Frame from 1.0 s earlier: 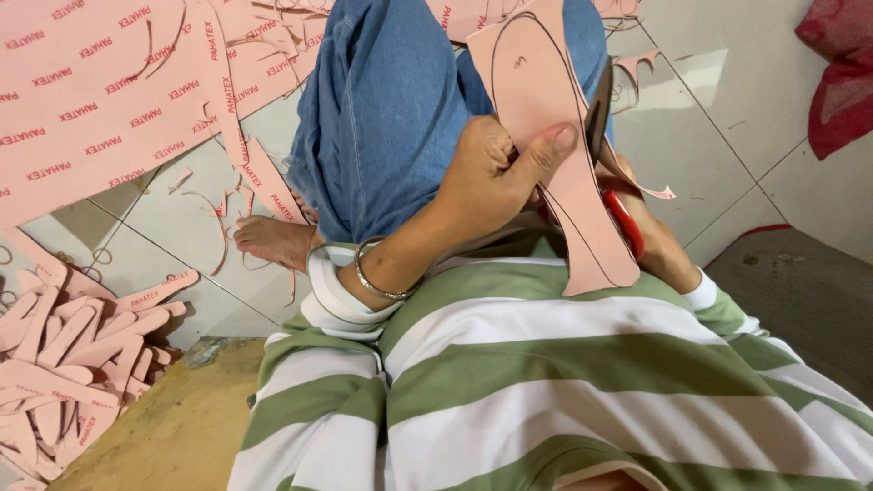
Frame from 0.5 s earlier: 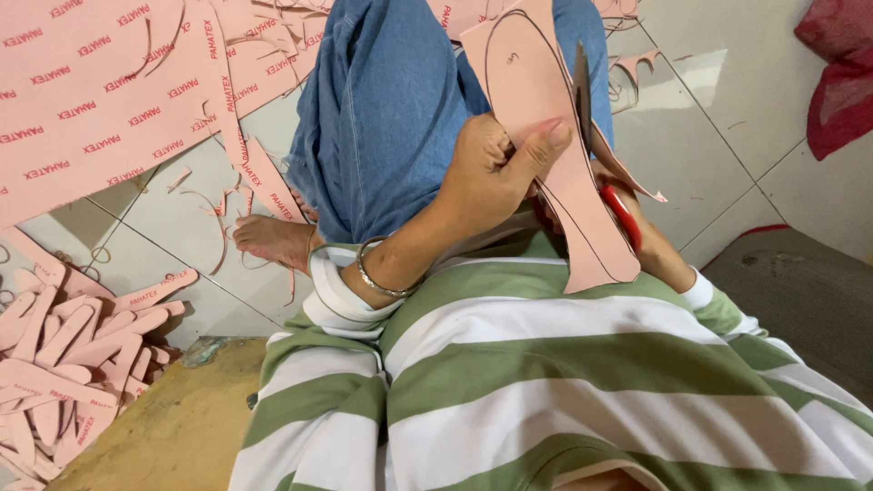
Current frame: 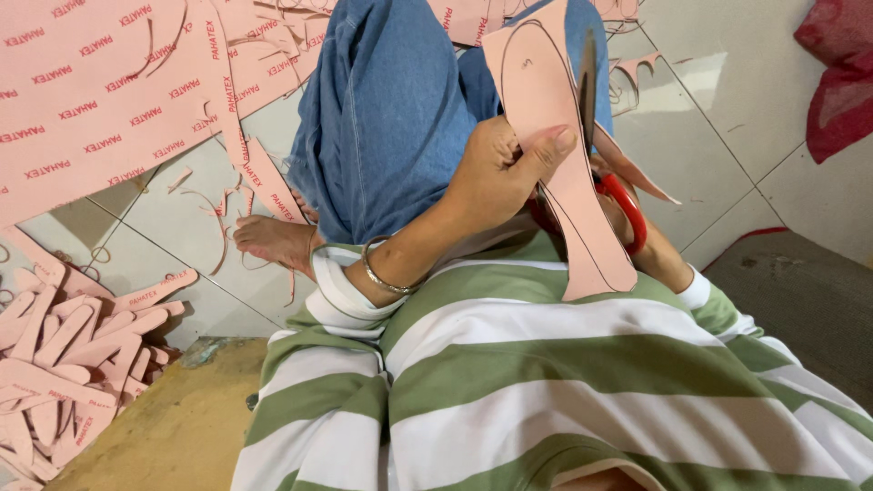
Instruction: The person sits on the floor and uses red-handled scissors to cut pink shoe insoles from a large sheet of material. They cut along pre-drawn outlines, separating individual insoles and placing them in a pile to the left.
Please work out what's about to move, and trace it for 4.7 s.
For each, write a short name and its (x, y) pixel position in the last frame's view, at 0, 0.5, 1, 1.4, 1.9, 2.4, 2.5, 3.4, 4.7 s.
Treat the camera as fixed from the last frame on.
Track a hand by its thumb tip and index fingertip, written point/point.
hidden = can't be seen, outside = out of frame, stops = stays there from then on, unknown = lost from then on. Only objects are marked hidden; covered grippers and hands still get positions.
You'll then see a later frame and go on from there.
pink insole piece with drawn outline: (559, 153) (540, 133) (502, 95) (512, 81) stops
red-handled scissors: (592, 161) (573, 111) (560, 102) (564, 93) stops
left hand: (565, 136)/(568, 159) (535, 111)/(540, 126) (506, 84)/(508, 81) (512, 66)/(518, 61) stops
right hand: (595, 202)/(586, 183) (568, 152)/(578, 137) (542, 123)/(580, 98) (551, 114)/(580, 89) stops

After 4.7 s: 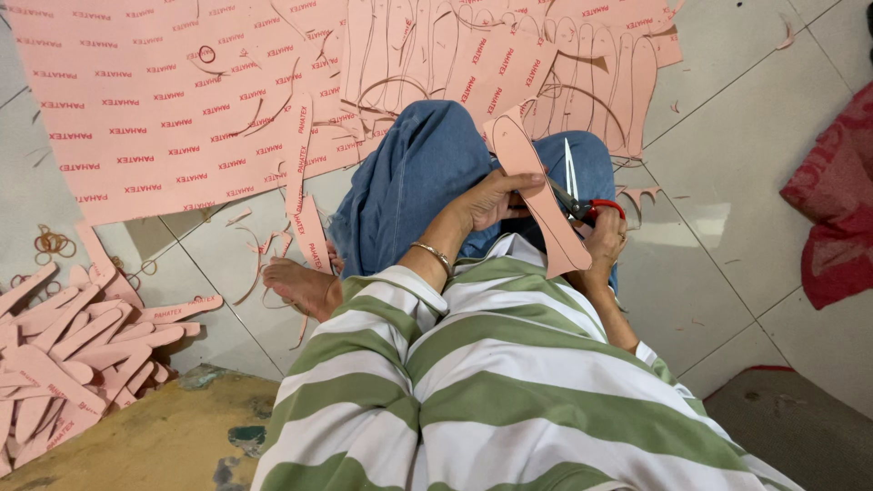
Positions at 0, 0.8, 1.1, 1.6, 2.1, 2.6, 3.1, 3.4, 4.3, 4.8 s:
pink insole piece with drawn outline: (536, 191) (534, 192) (536, 190) (506, 160) (546, 192) (556, 204) (557, 205) (559, 208) (563, 215) (564, 216)
red-handled scissors: (578, 207) (576, 207) (578, 207) (646, 219) (640, 213) (599, 216) (597, 219) (599, 221) (601, 219) (607, 213)
left hand: (537, 176)/(544, 177) (536, 176)/(543, 174) (535, 178)/(541, 176) (502, 141)/(503, 131) (551, 163)/(563, 150) (564, 187)/(572, 176) (566, 190)/(571, 175) (568, 192)/(574, 181) (571, 202)/(575, 195) (573, 202)/(577, 193)
right hand: (564, 223)/(592, 209) (565, 223)/(592, 208) (566, 224)/(592, 208) (628, 232)/(646, 224) (643, 247)/(602, 225) (611, 258)/(571, 225) (608, 250)/(576, 231) (604, 254)/(587, 241) (599, 243)/(592, 232) (608, 240)/(593, 244)

